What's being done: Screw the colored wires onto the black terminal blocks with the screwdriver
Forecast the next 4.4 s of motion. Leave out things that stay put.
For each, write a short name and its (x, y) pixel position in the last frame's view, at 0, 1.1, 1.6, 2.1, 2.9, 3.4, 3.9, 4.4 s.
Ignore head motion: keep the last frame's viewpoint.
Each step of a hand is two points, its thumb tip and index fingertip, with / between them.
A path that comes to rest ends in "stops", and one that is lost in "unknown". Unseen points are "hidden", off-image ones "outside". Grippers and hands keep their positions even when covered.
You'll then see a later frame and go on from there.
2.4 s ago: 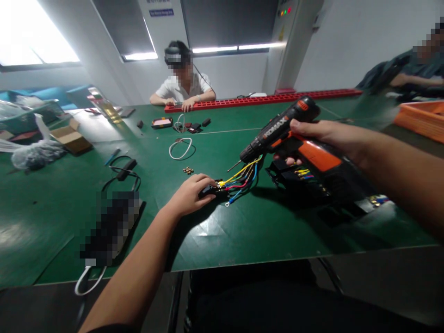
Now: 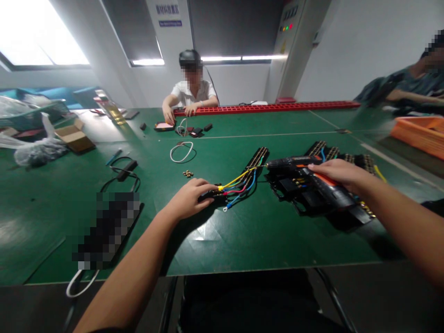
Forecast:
left hand: (212, 199)/(220, 189) (210, 199)/(219, 186) (211, 200)/(218, 187) (213, 201)/(218, 185) (189, 183)/(187, 173) (187, 185)/(190, 175) (187, 185)/(188, 187) (193, 186)/(195, 187)
right hand: (307, 169)/(311, 178) (232, 195)/(238, 193) (232, 211)/(228, 205) (231, 216)/(228, 211) stops

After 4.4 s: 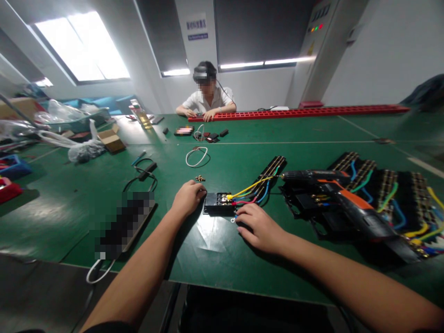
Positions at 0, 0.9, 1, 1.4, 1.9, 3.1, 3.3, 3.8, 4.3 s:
left hand: (204, 192)/(205, 192) (208, 186)/(207, 177) (208, 185)/(206, 176) (204, 182)/(200, 175) (206, 180)/(200, 172) (204, 194)/(209, 194) (203, 193)/(206, 194) (203, 187)/(203, 191) (202, 189)/(204, 186)

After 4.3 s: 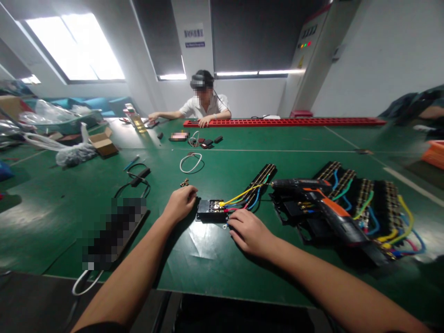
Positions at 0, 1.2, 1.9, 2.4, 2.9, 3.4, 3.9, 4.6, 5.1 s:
blue wire with ring terminal: (252, 206) (252, 206) (252, 206) (252, 206) (231, 219) (229, 212) (226, 207) stops
left hand: (195, 195)/(198, 193) (207, 196)/(206, 193) (212, 201)/(211, 199) (209, 198)/(212, 197) (205, 195)/(209, 194) (205, 195)/(209, 194) (208, 197)/(211, 195) (209, 199)/(213, 193) (212, 201)/(214, 200)
right hand: (231, 232)/(228, 226) (235, 218)/(237, 221) (237, 216)/(238, 219) (237, 216)/(238, 219) (237, 214)/(237, 214) (234, 212)/(234, 211) (229, 207)/(231, 206) stops

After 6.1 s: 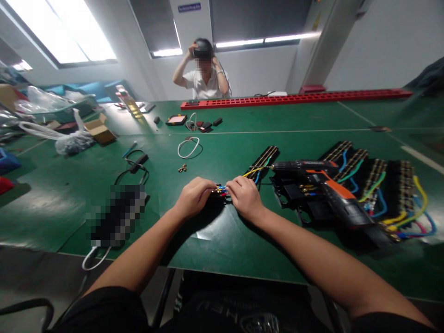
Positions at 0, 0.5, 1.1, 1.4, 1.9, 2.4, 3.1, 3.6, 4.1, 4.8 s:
left hand: (211, 189)/(216, 188) (212, 189)/(216, 191) (210, 199)/(213, 186) (206, 199)/(212, 189) (210, 199)/(213, 192) stops

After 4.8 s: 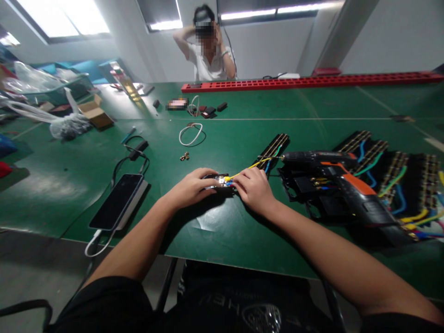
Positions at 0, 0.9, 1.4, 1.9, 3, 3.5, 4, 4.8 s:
black and orange cordless screwdriver: (340, 173) (340, 173) (340, 173) (340, 173) (340, 173) (345, 171) (345, 173) (409, 152)
blue wire with ring terminal: (228, 184) (229, 184) (229, 184) (229, 184) (252, 177) stops
right hand: (233, 183)/(233, 183) (233, 183)/(232, 183) (234, 184)/(234, 182) (234, 185)/(235, 182) (321, 173)/(337, 172) (325, 177)/(340, 183) (327, 177)/(329, 186) (381, 169)/(372, 160)

